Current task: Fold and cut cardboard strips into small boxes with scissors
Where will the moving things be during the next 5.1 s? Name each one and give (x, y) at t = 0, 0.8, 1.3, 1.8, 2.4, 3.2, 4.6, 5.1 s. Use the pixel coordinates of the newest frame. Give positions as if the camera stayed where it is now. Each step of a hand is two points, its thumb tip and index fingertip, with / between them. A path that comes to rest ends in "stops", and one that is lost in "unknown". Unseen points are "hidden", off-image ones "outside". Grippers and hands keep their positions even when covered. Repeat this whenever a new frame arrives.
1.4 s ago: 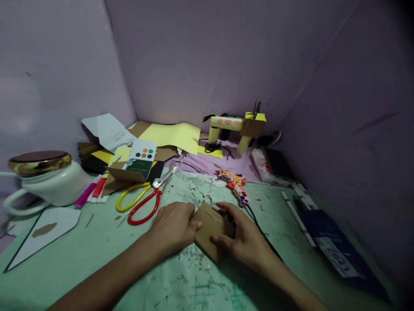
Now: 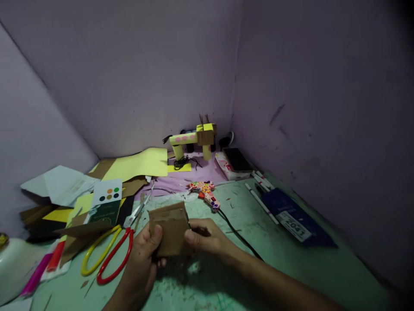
folded brown cardboard piece: (170, 229) (170, 245) (185, 224) (180, 232) (193, 224) (201, 214) (212, 214) (215, 214)
scissors with red and yellow handles: (125, 232) (125, 232) (125, 232) (125, 232) (125, 232) (109, 235) (184, 237) (185, 239)
left hand: (166, 224)/(168, 218) (171, 230)/(167, 228) (182, 229)/(175, 220) (172, 239)/(167, 254) (150, 237)/(152, 236) (113, 235)/(107, 226) (168, 261)/(179, 222) (164, 261)/(179, 225)
right hand: (185, 239)/(177, 244) (182, 244)/(193, 262) (187, 231)/(183, 225) (184, 235)/(180, 224) (191, 223)/(192, 212) (199, 210)/(202, 200) (208, 216)/(208, 198) (209, 216)/(209, 200)

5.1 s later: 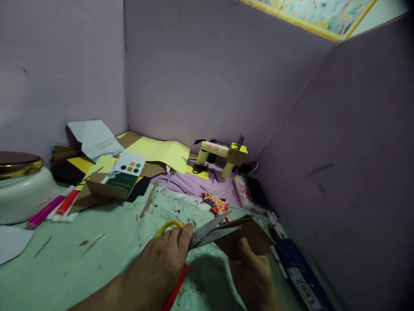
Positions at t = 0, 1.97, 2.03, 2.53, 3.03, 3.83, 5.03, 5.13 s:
folded brown cardboard piece: (245, 237) hidden (229, 241) (229, 239) (228, 238) (224, 237) (204, 243) (200, 249)
scissors with red and yellow handles: (189, 243) (192, 240) (193, 240) (192, 241) (194, 241) (198, 236) (181, 217) (183, 223)
left hand: (169, 257)/(193, 228) (173, 250)/(190, 231) (173, 250)/(191, 232) (171, 263)/(190, 244) (174, 264)/(192, 244) (177, 260)/(193, 240) (194, 244)/(190, 217) (189, 248)/(191, 224)

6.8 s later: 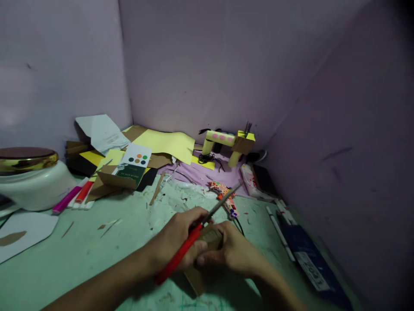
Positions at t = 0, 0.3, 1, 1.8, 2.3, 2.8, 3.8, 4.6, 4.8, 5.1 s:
folded brown cardboard piece: (204, 257) (210, 217) (213, 214) (239, 208) (244, 210) (240, 213) stops
scissors with red and yellow handles: (201, 225) (175, 203) (177, 210) (190, 217) (198, 221) (199, 222) (197, 220) (199, 222) stops
left hand: (204, 246)/(210, 224) (197, 212)/(187, 199) (197, 211)/(187, 204) (188, 222)/(199, 208) (184, 227)/(200, 208) (181, 228)/(197, 214) (179, 226)/(194, 212) (179, 227)/(195, 216) (181, 225)/(195, 218) (180, 229)/(195, 226)
right hand: (201, 263)/(205, 253) (213, 228)/(203, 214) (204, 225)/(201, 215) (241, 211)/(242, 206) (240, 212)/(242, 202) (236, 215)/(239, 205) (235, 213)/(237, 205) stops

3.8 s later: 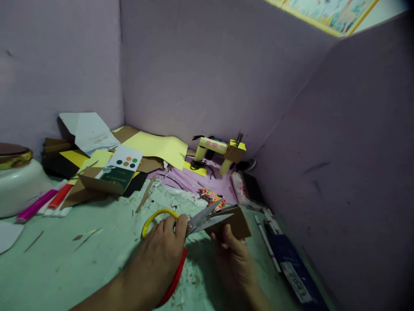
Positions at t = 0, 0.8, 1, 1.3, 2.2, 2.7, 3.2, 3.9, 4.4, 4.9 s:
folded brown cardboard piece: (230, 224) (230, 224) (229, 224) (229, 224) (224, 229) (224, 227) (224, 228) (218, 224) (216, 229) (210, 223)
scissors with red and yellow handles: (186, 230) (189, 232) (189, 232) (189, 234) (191, 230) (190, 231) (193, 228) (190, 229) (191, 229) (160, 203)
left hand: (167, 236)/(183, 221) (167, 238)/(185, 225) (169, 235)/(184, 227) (168, 240)/(184, 236) (171, 235)/(188, 217) (172, 238)/(184, 239) (174, 234)/(186, 231) (181, 238)/(186, 231) (175, 244)/(186, 235) (170, 201)/(170, 202)
right hand: (226, 223)/(227, 214) (224, 224)/(226, 215) (224, 224)/(226, 216) (225, 221)/(227, 215) (216, 226)/(219, 216) (216, 224)/(217, 215) (215, 225)/(214, 216) (210, 222)/(212, 215) (206, 227)/(205, 223) (209, 222)/(207, 216)

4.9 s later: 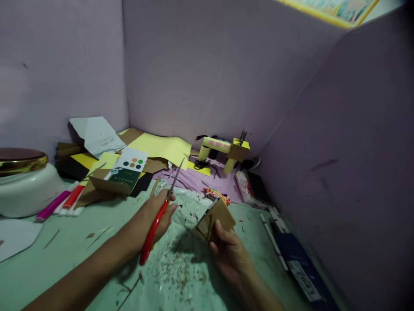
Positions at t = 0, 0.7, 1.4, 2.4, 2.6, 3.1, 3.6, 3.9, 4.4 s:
folded brown cardboard piece: (215, 221) (208, 232) (211, 252) (211, 227) (210, 228) (208, 233) (213, 236) (209, 228) (206, 217)
scissors with red and yellow handles: (166, 202) (178, 219) (187, 247) (177, 213) (173, 210) (177, 213) (183, 216) (179, 213) (177, 211)
left hand: (176, 200)/(175, 201) (191, 231)/(190, 215) (194, 254)/(198, 250) (196, 222)/(187, 211) (188, 207)/(184, 209) (194, 223)/(185, 211) (198, 234)/(192, 218) (194, 226)/(186, 211) (201, 224)/(180, 207)
right hand: (215, 220)/(212, 215) (218, 222)/(216, 212) (219, 238)/(207, 240) (205, 234)/(201, 217) (206, 234)/(200, 220) (206, 239)/(197, 223) (217, 227)/(204, 219) (234, 210)/(207, 216) (207, 230)/(207, 222)

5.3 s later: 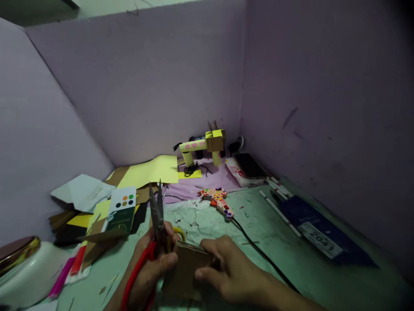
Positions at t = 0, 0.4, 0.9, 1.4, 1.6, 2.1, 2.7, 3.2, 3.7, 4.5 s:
folded brown cardboard piece: (188, 271) (191, 272) (201, 235) (200, 244) (195, 256) (189, 274) (192, 284) (197, 259) (203, 241) (204, 251)
scissors with red and yellow handles: (160, 241) (166, 250) (153, 229) (157, 236) stops
left hand: (180, 251)/(173, 235) (181, 245)/(172, 251) (155, 234)/(155, 229) (166, 229)/(170, 253) (176, 245)/(165, 269) (182, 245)/(176, 259) (187, 238)/(184, 249) (187, 245)/(184, 251) (192, 244)/(195, 239) (191, 244)/(197, 256)
right hand: (199, 278)/(210, 273) (196, 275)/(208, 273) (205, 222)/(201, 232) (201, 232)/(199, 235) (199, 242)/(200, 244) (189, 260)/(201, 269) (187, 263)/(202, 265) (195, 231)/(200, 241) (212, 219)/(195, 224) (190, 276)/(203, 263)

